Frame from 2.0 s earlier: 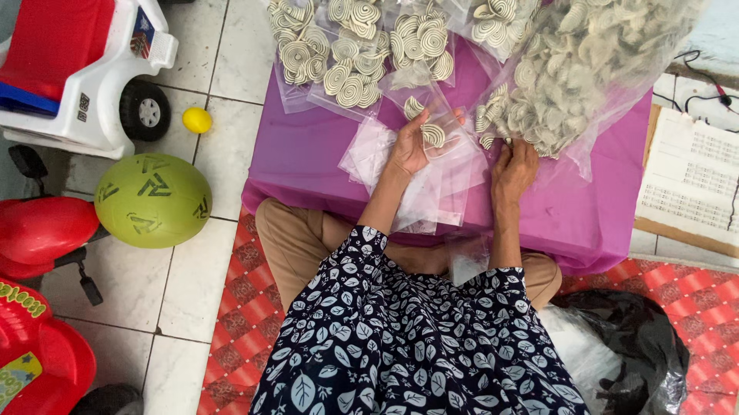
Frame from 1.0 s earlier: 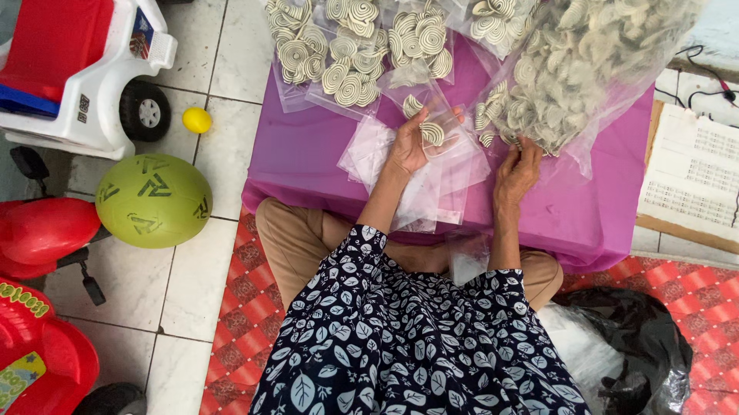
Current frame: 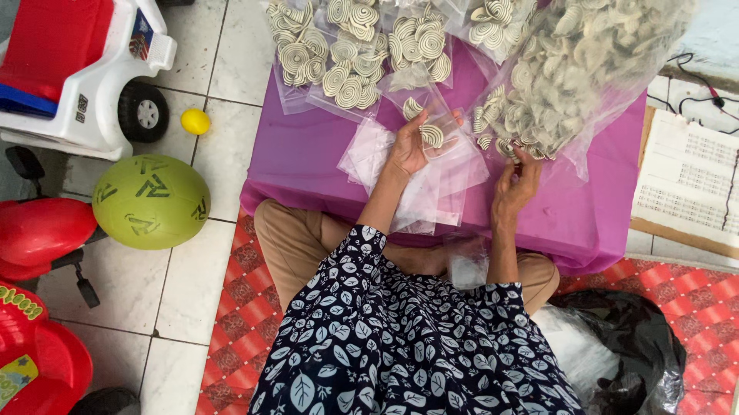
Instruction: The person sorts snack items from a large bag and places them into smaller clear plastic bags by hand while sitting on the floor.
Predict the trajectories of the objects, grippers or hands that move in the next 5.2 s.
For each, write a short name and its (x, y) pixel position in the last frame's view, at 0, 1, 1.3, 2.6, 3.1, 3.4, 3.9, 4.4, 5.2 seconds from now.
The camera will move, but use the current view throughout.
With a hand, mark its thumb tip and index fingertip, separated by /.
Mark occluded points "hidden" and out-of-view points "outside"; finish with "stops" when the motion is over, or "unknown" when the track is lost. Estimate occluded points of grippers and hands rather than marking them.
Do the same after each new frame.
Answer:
striped spiral cracker: (507, 151) (446, 162) (435, 155) (426, 132) stops
right hand: (512, 158)/(517, 149) (456, 173)/(450, 168) (448, 170)/(440, 164) (414, 168)/(424, 144) (420, 170)/(428, 152) (408, 170)/(422, 147) (450, 182)/(447, 172) (483, 154)/(493, 142) (488, 150)/(490, 144)

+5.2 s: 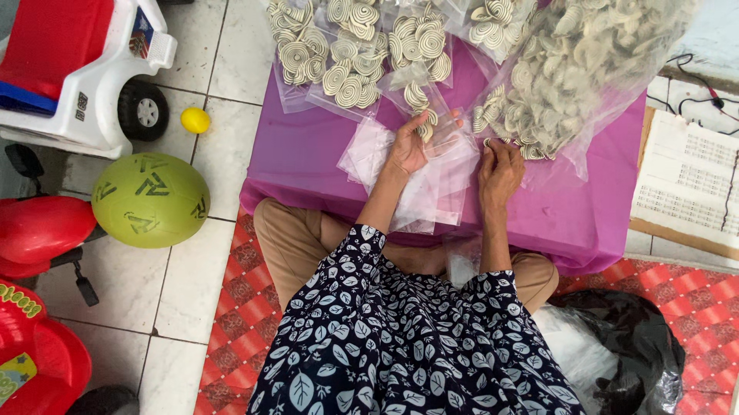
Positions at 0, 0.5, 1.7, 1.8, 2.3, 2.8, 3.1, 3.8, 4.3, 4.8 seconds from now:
small striped cracker piece: (487, 143) (495, 146) (483, 170) (475, 172) (452, 165) (452, 177) (452, 184) (444, 179) (464, 170) (434, 141)
right hand: (488, 149)/(490, 144) (499, 149)/(497, 146) (493, 172)/(490, 164) (485, 173)/(483, 166) (460, 163)/(459, 153) (460, 163)/(462, 153) (471, 172)/(472, 157) (452, 184)/(448, 174) (473, 175)/(473, 165) (457, 165)/(460, 155)

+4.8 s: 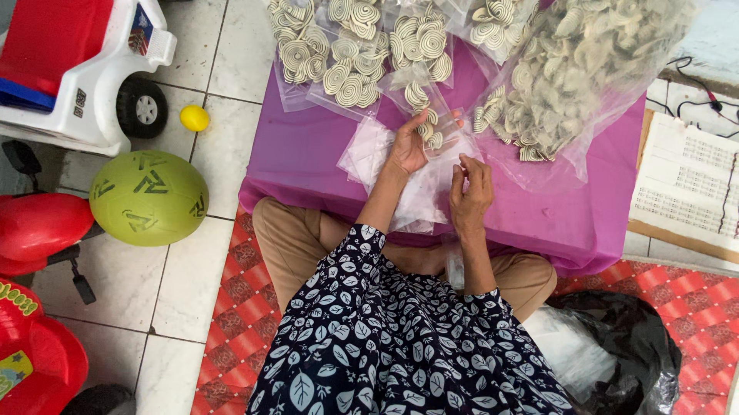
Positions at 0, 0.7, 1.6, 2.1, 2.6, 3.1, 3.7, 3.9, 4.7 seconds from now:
half-round spiral cracker: hidden hidden (495, 145) (492, 149) (504, 145) (503, 147) (495, 169) (477, 179) (448, 161)
right hand: (458, 165)/(462, 155) (502, 155)/(510, 141) (501, 154)/(503, 144) (492, 159)/(497, 141) (507, 155)/(510, 141) (511, 153)/(509, 145) (496, 183)/(507, 171) (478, 192)/(490, 178) (457, 176)/(466, 160)

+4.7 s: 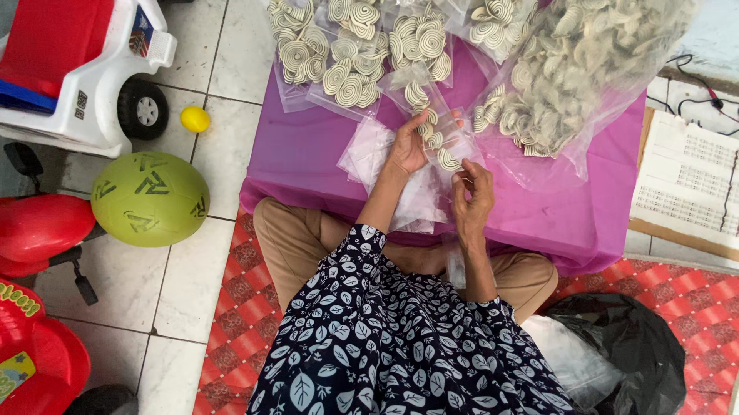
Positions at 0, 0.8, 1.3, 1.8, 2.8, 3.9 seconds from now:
half-round spiral cracker: (448, 160) (445, 158) (443, 133) (441, 119) (436, 113) (430, 105)
right hand: (457, 176)/(466, 159) (453, 182)/(455, 170) (442, 186)/(449, 154) (436, 169)/(439, 183) (416, 171)/(431, 146) (465, 174)/(459, 164)

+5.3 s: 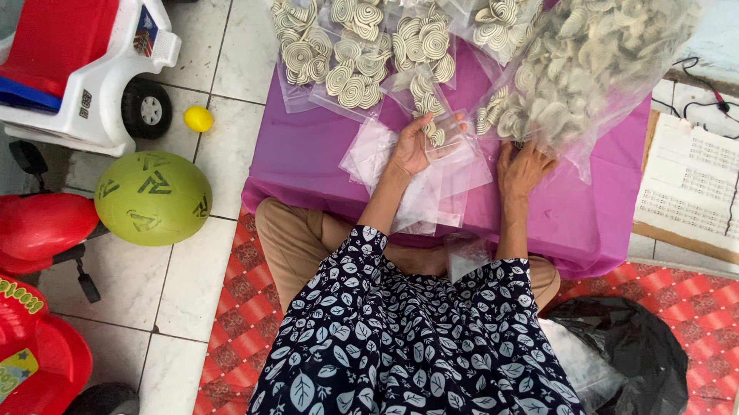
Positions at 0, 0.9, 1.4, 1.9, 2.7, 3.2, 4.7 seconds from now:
right hand: (504, 145)/(528, 137) (516, 154)/(525, 140) (514, 156)/(519, 143) (508, 147)/(520, 142) (515, 151)/(517, 144) (482, 150)/(489, 143) (506, 147)/(508, 138)

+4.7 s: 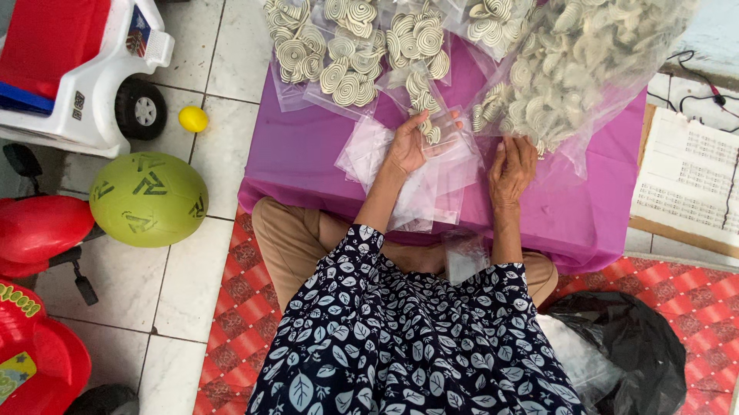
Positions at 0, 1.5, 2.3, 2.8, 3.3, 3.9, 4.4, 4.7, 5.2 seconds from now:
pale round spiral cracker: hidden (519, 144) (472, 171) (445, 155) (446, 148) (440, 134) (435, 126) stops
right hand: (502, 143)/(504, 135) (512, 148)/(516, 140) (482, 187)/(478, 182) (459, 174)/(454, 162) (438, 198)/(444, 165) (437, 191)/(439, 160) (427, 172)/(441, 181) (431, 189)/(434, 145) (416, 180)/(417, 184)

